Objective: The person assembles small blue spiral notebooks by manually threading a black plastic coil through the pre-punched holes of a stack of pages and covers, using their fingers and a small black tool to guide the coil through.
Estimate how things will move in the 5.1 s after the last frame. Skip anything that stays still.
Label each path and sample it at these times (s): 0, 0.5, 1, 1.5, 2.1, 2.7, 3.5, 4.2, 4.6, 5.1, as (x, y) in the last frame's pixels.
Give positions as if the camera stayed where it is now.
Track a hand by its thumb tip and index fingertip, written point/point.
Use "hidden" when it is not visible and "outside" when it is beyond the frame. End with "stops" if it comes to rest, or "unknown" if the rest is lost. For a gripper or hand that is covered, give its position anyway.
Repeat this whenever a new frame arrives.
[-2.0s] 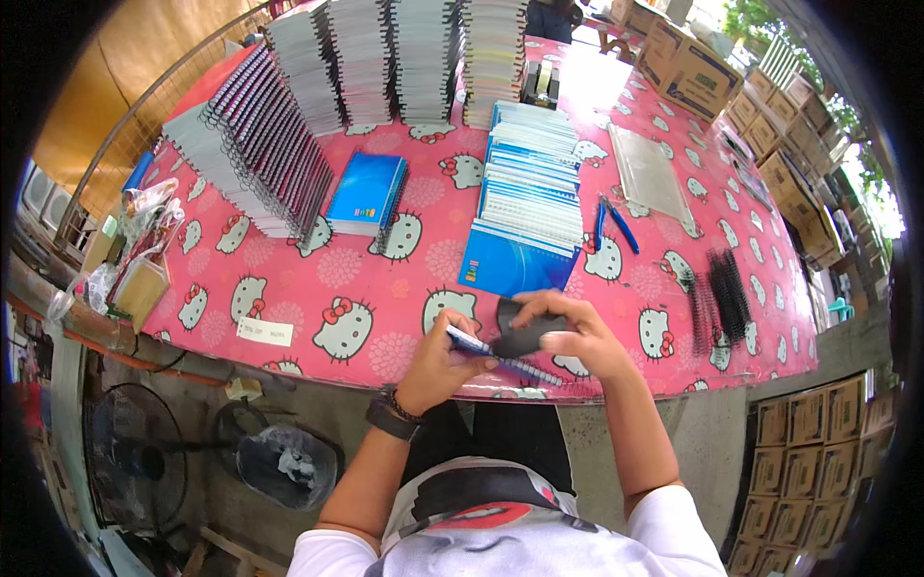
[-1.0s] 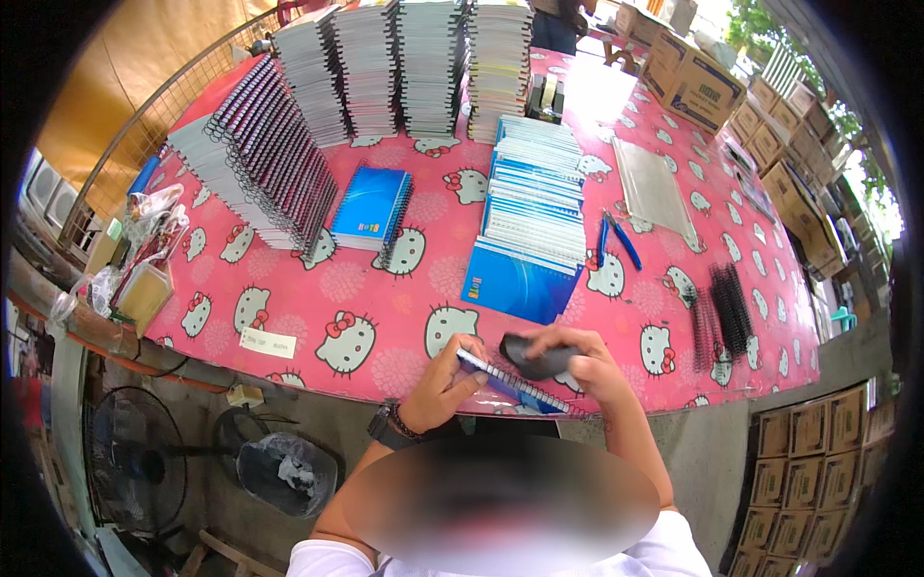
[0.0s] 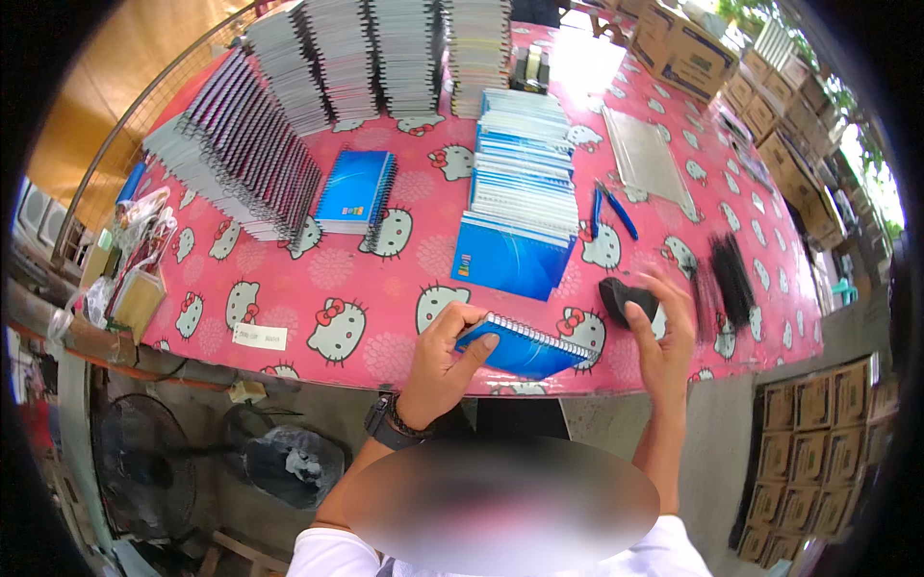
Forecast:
black curved rubber tool: (625, 300) (647, 299) stops
small blue spiral notebook: (525, 348) (514, 356) (486, 365) (502, 336) (334, 166) (367, 174) (361, 182) stops
small blue spiral notebook: (507, 260) (507, 260) (507, 260) (507, 260) (507, 260) (505, 250) (488, 342) (498, 338) stops
black plastic spiral coil: hidden hidden hidden hidden hidden hidden hidden (728, 261) (593, 346) (588, 368)
left hand: (495, 338)/(487, 326) (499, 362)/(492, 347) (495, 364)/(485, 349) (469, 324)/(489, 298) (308, 166)/(301, 159) (398, 199)/(350, 156) (490, 357)/(507, 337) (501, 346)/(521, 335) (517, 348)/(521, 332) (544, 364)/(545, 341)
right hand: (618, 316)/(631, 285) (510, 365)/(523, 339) (505, 370)/(504, 347) (526, 313)/(527, 299) (601, 297)/(603, 268) (537, 242)/(531, 221) (597, 282)/(600, 267) (725, 270)/(730, 249) (571, 354)/(566, 333) (561, 358)/(552, 329)

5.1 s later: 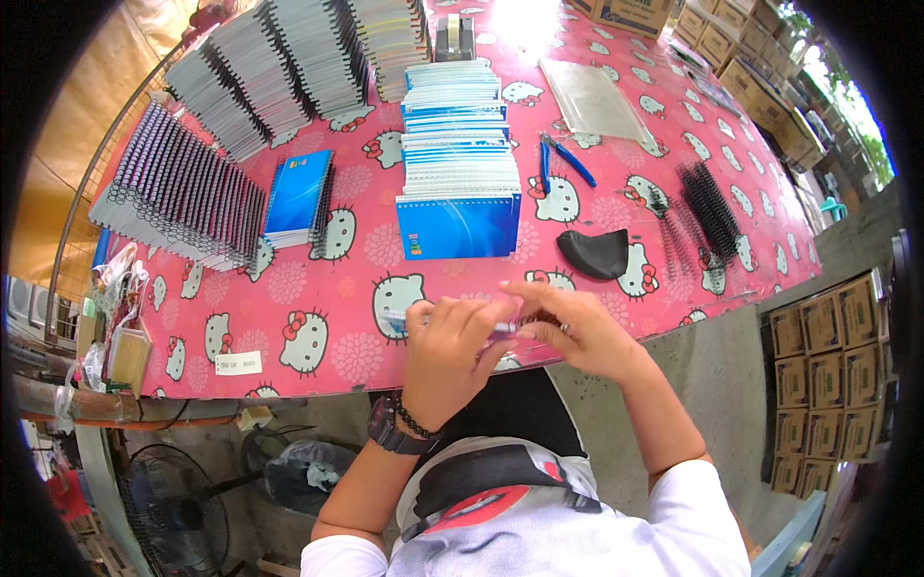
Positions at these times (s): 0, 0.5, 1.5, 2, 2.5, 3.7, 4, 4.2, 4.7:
black curved rubber tool: (595, 254) (585, 248) (523, 327) (476, 323) (455, 306) (620, 251) stops
small blue spiral notebook: (450, 325) (444, 323) (457, 335) (430, 329) (462, 336) (481, 343) (473, 346) (458, 337) (300, 169)
black plastic spiral coil: (556, 335) (553, 355) (537, 367) (490, 349) (481, 342) (514, 341) (496, 332) (477, 327) (334, 184)
left hand: (509, 339)/(502, 314) (517, 354)/(502, 337) (491, 352)/(470, 305) (447, 327)/(371, 277) (463, 346)/(423, 316) (481, 348)/(467, 332) (476, 342)/(457, 330) (473, 338)/(452, 326) (262, 202)/(242, 202)
right hand: (524, 329)/(509, 300) (571, 259)/(604, 232) (587, 330)/(527, 322) (539, 318)/(494, 317) (476, 309)/(479, 300) (481, 359)/(483, 320) (477, 348)/(478, 320) (477, 340)/(465, 318) (541, 253)/(546, 212)

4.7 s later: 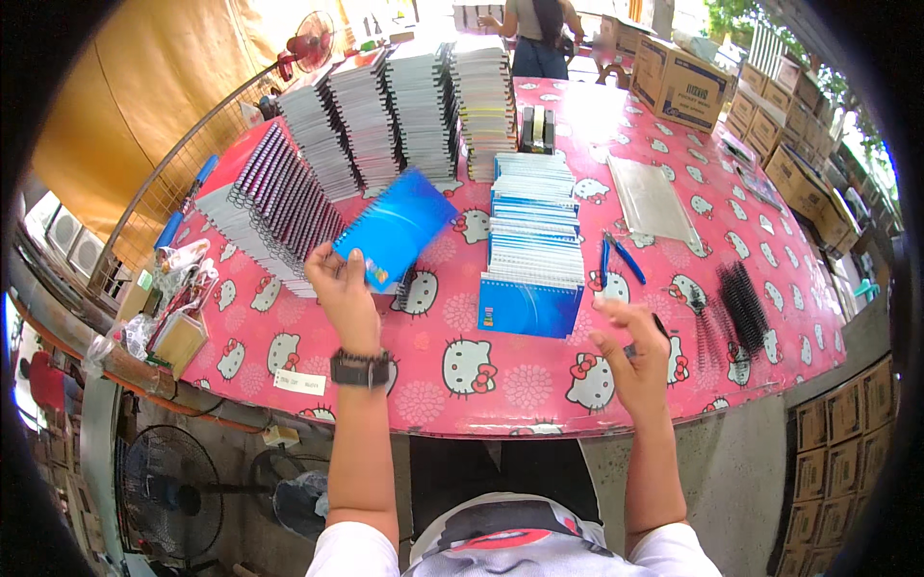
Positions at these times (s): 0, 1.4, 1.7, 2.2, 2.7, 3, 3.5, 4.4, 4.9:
small blue spiral notebook: (396, 229) (379, 253) stops
small blue spiral notebook: (527, 309) (524, 294) (517, 314) (516, 292) (497, 358) (491, 383) (484, 384) (501, 395) (500, 397)
black plastic spiral coil: (427, 251) (406, 260) stops
left hand: (358, 250)/(338, 245) (457, 263)/(410, 208) (488, 323)/(481, 297) (476, 299)/(472, 287) (468, 361)/(459, 348) (472, 374)/(464, 362) (496, 391)/(515, 373) (523, 404)/(534, 394) (529, 405)/(533, 398)
right hand: (591, 338)/(600, 304) (560, 291)/(559, 270) (556, 341)/(554, 318) (554, 318)/(560, 289) (553, 344)/(568, 317) (517, 366)/(531, 340) (561, 350)/(555, 337) (584, 407)/(573, 388) (582, 418)/(570, 400)

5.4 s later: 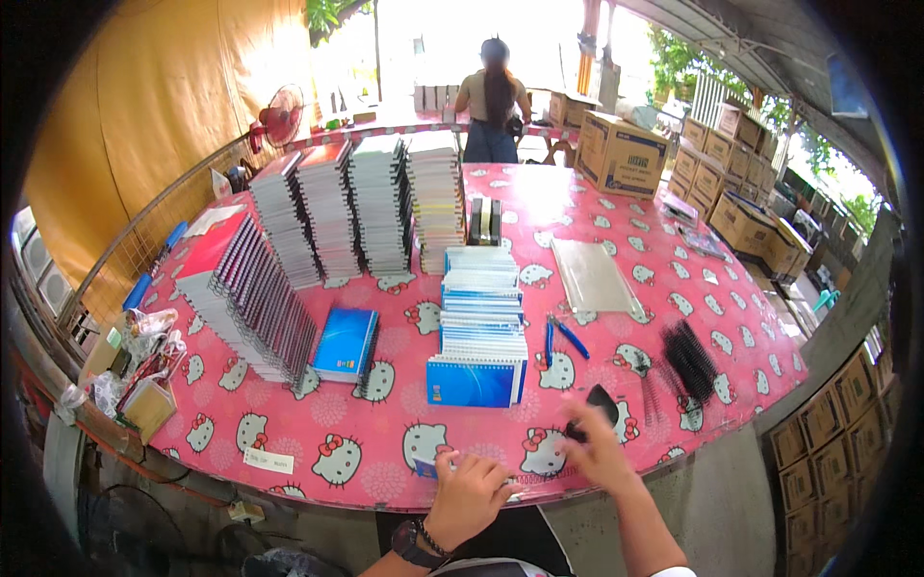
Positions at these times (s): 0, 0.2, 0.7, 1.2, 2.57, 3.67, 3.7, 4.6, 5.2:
black curved rubber tool: (598, 408) (594, 418) (577, 436) (535, 477) (468, 462) (599, 417) stops
small blue spiral notebook: (459, 477) (464, 475) (472, 472) (468, 477) (478, 479) (492, 455) (493, 455) (474, 459) (361, 345)
black plastic spiral coil: (537, 495) (547, 490) (541, 493) (532, 498) (490, 484) (516, 445) (517, 445) (496, 446) (379, 346)
left hand: (513, 487)/(509, 474) (514, 487)/(511, 476) (504, 486)/(489, 471) (493, 496)/(477, 478) (477, 489)/(445, 464) (483, 455)/(479, 442) (483, 455)/(478, 443) (481, 453)/(470, 446) (373, 299)/(366, 289)
right hand: (555, 446)/(565, 404) (584, 431)/(600, 396) (582, 450)/(563, 434) (543, 484)/(518, 474) (479, 467)/(474, 446) (500, 458)/(499, 426) (501, 457)/(500, 425) (482, 456)/(489, 441) (537, 446)/(540, 422)

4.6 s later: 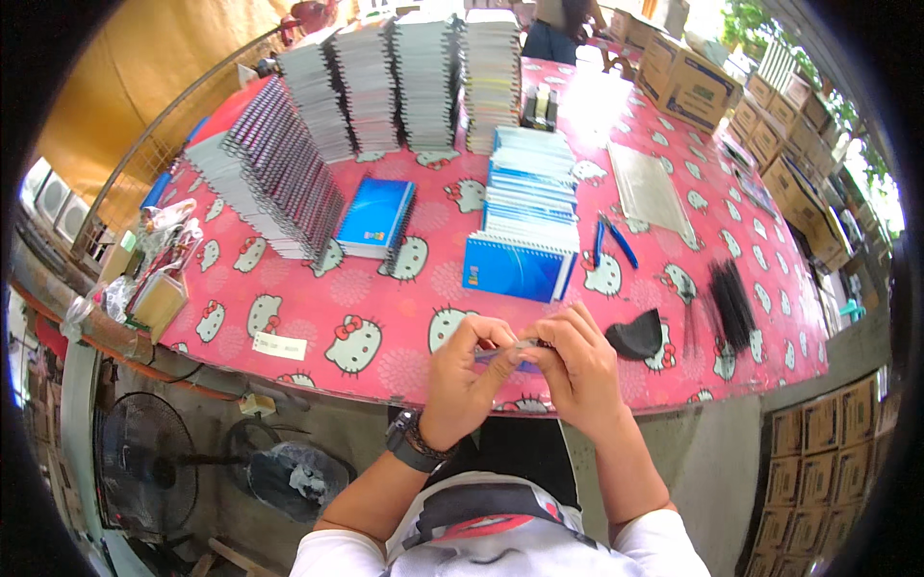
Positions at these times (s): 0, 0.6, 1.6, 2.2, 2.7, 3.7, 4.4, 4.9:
small blue spiral notebook: (508, 355) (388, 221) (376, 208) stops
small blue spiral notebook: (511, 270) (511, 270) (506, 258) (466, 353) (477, 345) (484, 350) stops
black plastic spiral coil: (534, 343) (408, 222) stops
black plastic spiral coil: hidden hidden hidden (695, 322) (695, 318) (593, 359) stops
left hand: (518, 349)/(505, 339) (407, 172)/(400, 161) (482, 266)/(436, 210) (488, 361)/(508, 341) (496, 358)/(519, 343) (514, 368)/(529, 342) (526, 368)/(531, 341) (527, 374)/(532, 336)
right hand: (520, 352)/(530, 335) (575, 352)/(582, 325) (537, 280)/(546, 263) (527, 331)/(523, 321) (690, 296)/(703, 288) (573, 374)/(567, 358) stops

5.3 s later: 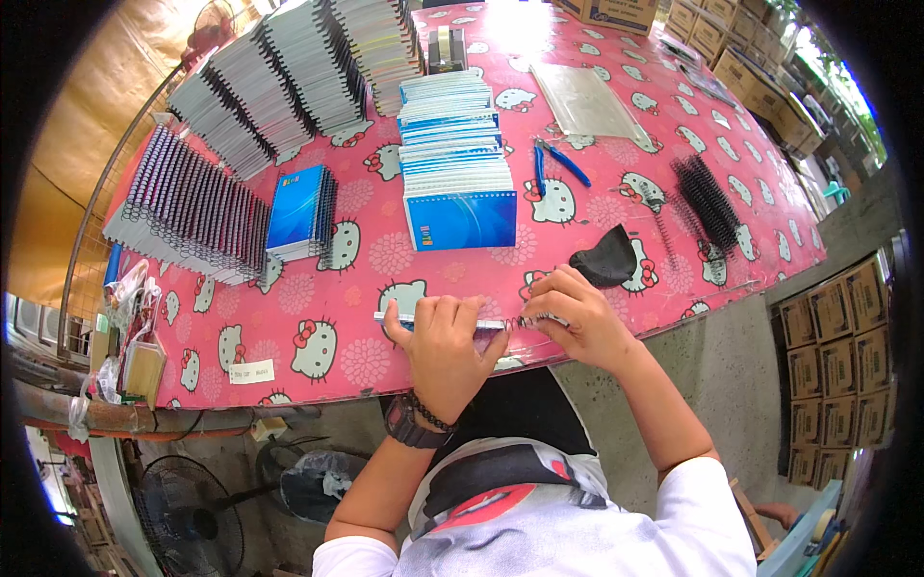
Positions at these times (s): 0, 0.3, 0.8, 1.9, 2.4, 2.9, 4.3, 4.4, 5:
black curved rubber tool: (606, 258) (606, 258) (602, 262) (500, 297) (480, 293) (438, 300) (613, 273) stops
small blue spiral notebook: (440, 322) (440, 327) (439, 328) (453, 327) (459, 324) (474, 324) (481, 332) (476, 333) (364, 219)
black plastic spiral coil: (540, 320) (541, 327) (540, 344) (510, 347) (450, 334) (435, 341) (515, 326) (502, 325) (356, 255)
left hand: (504, 332)/(480, 303) (504, 337)/(491, 316) (496, 344)/(492, 331) (483, 342)/(457, 295) (461, 335)/(417, 300) (465, 333)/(430, 313) (479, 326)/(470, 312) (479, 324)/(468, 313) (321, 232)/(311, 224)
right hand: (537, 323)/(532, 310) (531, 329)/(516, 274) (601, 267)/(610, 228) (512, 328)/(501, 297) (489, 313)/(495, 288) (487, 295)/(456, 297) (481, 329)/(492, 304) (482, 323)/(492, 300) (498, 240)/(514, 198)

